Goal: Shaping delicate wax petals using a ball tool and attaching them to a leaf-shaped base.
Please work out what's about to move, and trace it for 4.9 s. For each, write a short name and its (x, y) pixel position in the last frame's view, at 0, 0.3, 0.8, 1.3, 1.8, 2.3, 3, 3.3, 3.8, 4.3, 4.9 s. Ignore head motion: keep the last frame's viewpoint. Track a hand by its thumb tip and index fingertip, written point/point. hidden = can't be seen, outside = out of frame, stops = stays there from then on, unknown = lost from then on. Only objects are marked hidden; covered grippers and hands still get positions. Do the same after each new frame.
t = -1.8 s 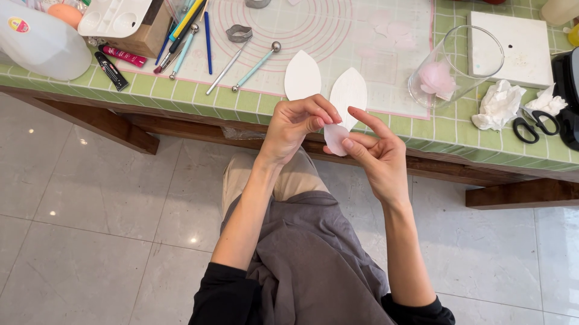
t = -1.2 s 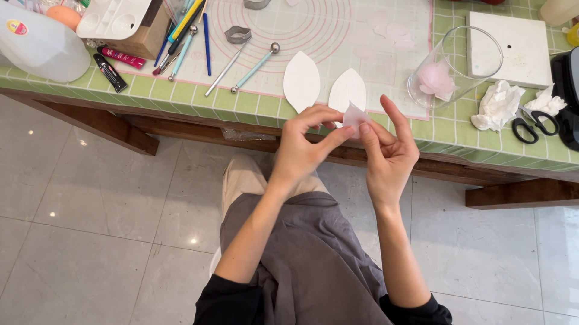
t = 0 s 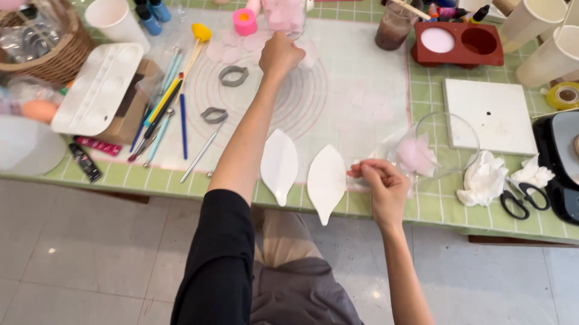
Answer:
pale pink wax petal: hidden hidden hidden hidden hidden hidden (344, 198) (340, 209) (333, 207) stops
left hand: (297, 56)/(292, 56) (313, 38)/(311, 24) (334, 73)/(342, 74) (328, 78)/(339, 76) (327, 75)/(336, 70) (336, 78)/(337, 75) (351, 185)/(354, 168) (343, 187)/(345, 170) (341, 184)/(341, 169) (339, 188)/(337, 174) (333, 183)/(330, 173)
right hand: (366, 168)/(362, 163) (360, 161)/(355, 159) (357, 159)/(352, 157) (356, 159)/(351, 156) (354, 161)/(350, 157) (355, 161)/(351, 159) (411, 175)/(400, 174) (426, 213)/(420, 212) (420, 241)/(408, 238) (339, 240)/(341, 220) (338, 238)/(341, 220)

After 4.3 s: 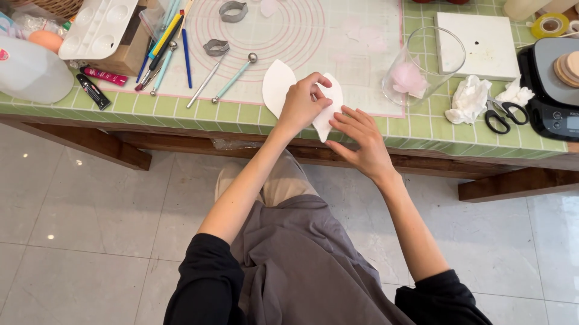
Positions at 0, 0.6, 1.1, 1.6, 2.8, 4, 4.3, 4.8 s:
white leaf-shaped veiner mold: (277, 86) (277, 86) (283, 87) (330, 89) (329, 94) (328, 89) stops
left hand: (330, 101)/(328, 87) (324, 97)/(322, 85) (273, 88)/(264, 83) (316, 88)/(312, 82) (325, 130)/(328, 120) (315, 109)/(320, 109) (326, 110)/(317, 105) (338, 113)/(333, 102)
right hand: (329, 144)/(331, 122) (329, 144)/(331, 125) (335, 128)/(336, 113) (348, 90)/(347, 88) (347, 127)/(336, 113) (334, 119)/(335, 104) (336, 113)/(338, 103) (338, 112)/(340, 105)

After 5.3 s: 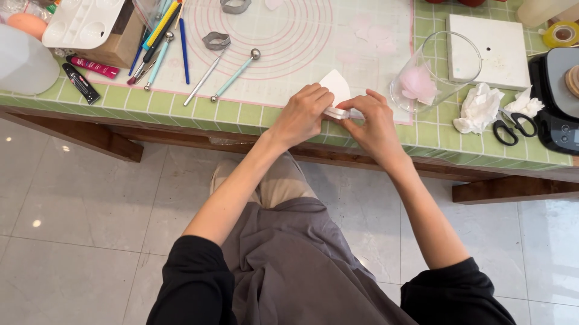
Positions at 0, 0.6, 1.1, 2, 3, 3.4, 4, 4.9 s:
white leaf-shaped veiner mold: (336, 116) (331, 115) (336, 113) (336, 114) (338, 107) (337, 105) (335, 103) (342, 108)
left hand: (320, 110)/(324, 107) (328, 125)/(332, 98) (322, 107)/(326, 103) (330, 111)/(329, 101) (334, 112)/(335, 96) (331, 110)/(329, 101) (332, 113)/(329, 98) (335, 110)/(336, 101)

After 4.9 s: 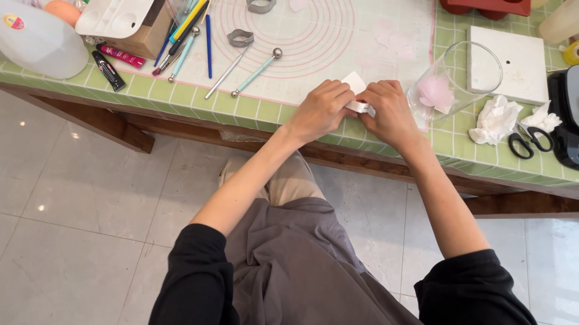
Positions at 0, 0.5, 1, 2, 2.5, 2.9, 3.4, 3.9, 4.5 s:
pale pink wax petal: hidden hidden hidden (347, 120) (347, 120) (347, 127) (344, 101) (377, 146) (376, 151)
white leaf-shaped veiner mold: (355, 93) (354, 96) (354, 102) (348, 93) (297, 93) stops
left hand: (350, 111)/(351, 102) (343, 102)/(342, 105) (341, 119)/(343, 121) (334, 83)/(340, 83) (317, 129)/(313, 120) (347, 136)/(348, 128) (338, 104)/(340, 101) (385, 171)/(383, 156) (259, 68)/(255, 70)
right hand: (363, 114)/(359, 101) (372, 128)/(354, 133) (365, 129)/(347, 129) (349, 141)/(345, 126) (348, 138)/(345, 131) (348, 139)/(346, 134) (413, 126)/(386, 125) (436, 129)/(379, 91) (433, 126)/(373, 96)

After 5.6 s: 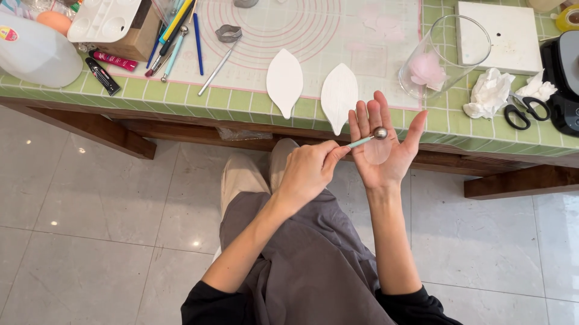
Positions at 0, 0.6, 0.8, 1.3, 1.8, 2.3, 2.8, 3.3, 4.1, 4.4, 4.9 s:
pale pink wax petal: (377, 148) (379, 148) (380, 147) (379, 147) (379, 145) (377, 147) (378, 143) (379, 148) (378, 144) (364, 129) (336, 128)
teal ball tool with large steel ball: (349, 145) (349, 138) (343, 148) (339, 145) (344, 151) (337, 163) (342, 154) (346, 158) (349, 145) (333, 130) (228, 70)
left hand: (346, 148)/(336, 156) (341, 143)/(337, 146) (340, 151)/(331, 148) (338, 148)/(321, 153) (338, 153)/(328, 158) (336, 170)/(325, 167) (338, 159)/(335, 159) (343, 161)/(332, 169) (347, 147)/(341, 150) (326, 128)/(324, 140) (238, 66)/(231, 70)
right hand: (429, 116)/(378, 95) (415, 110)/(376, 94) (419, 108)/(375, 92) (411, 109)/(369, 96) (410, 110)/(367, 94) (408, 112)/(371, 90) (426, 109)/(373, 88) (429, 113)/(371, 91) (415, 113)/(377, 93) (385, 107)/(363, 90) (342, 115)/(333, 91)

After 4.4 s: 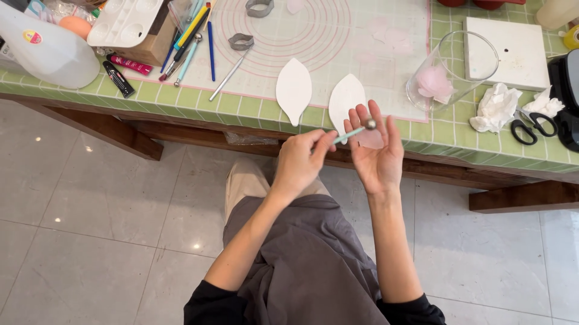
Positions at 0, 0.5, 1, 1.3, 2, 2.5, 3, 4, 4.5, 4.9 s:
pale pink wax petal: (370, 139) (343, 137) (344, 138) (339, 137) (333, 148) (328, 144) (328, 143) (339, 136) (352, 117) (350, 112)
teal ball tool with large steel ball: (342, 138) (240, 78) (254, 80) stops
left hand: (334, 136)/(331, 148) (249, 74)/(243, 77) (341, 133)/(333, 129) (334, 130)/(327, 129) (326, 141)/(333, 132) (314, 131)/(325, 126) (316, 130)/(326, 127) (331, 122)/(338, 114) (342, 121)/(337, 120) (343, 121)/(337, 116)
right hand: (393, 118)/(371, 101) (350, 124)/(341, 101) (344, 140)/(346, 103) (340, 141)/(330, 128) (333, 154)/(321, 152) (332, 147)/(318, 146) (332, 150)/(318, 147) (343, 140)/(333, 135) (355, 123)/(352, 116) (355, 119)/(352, 115)

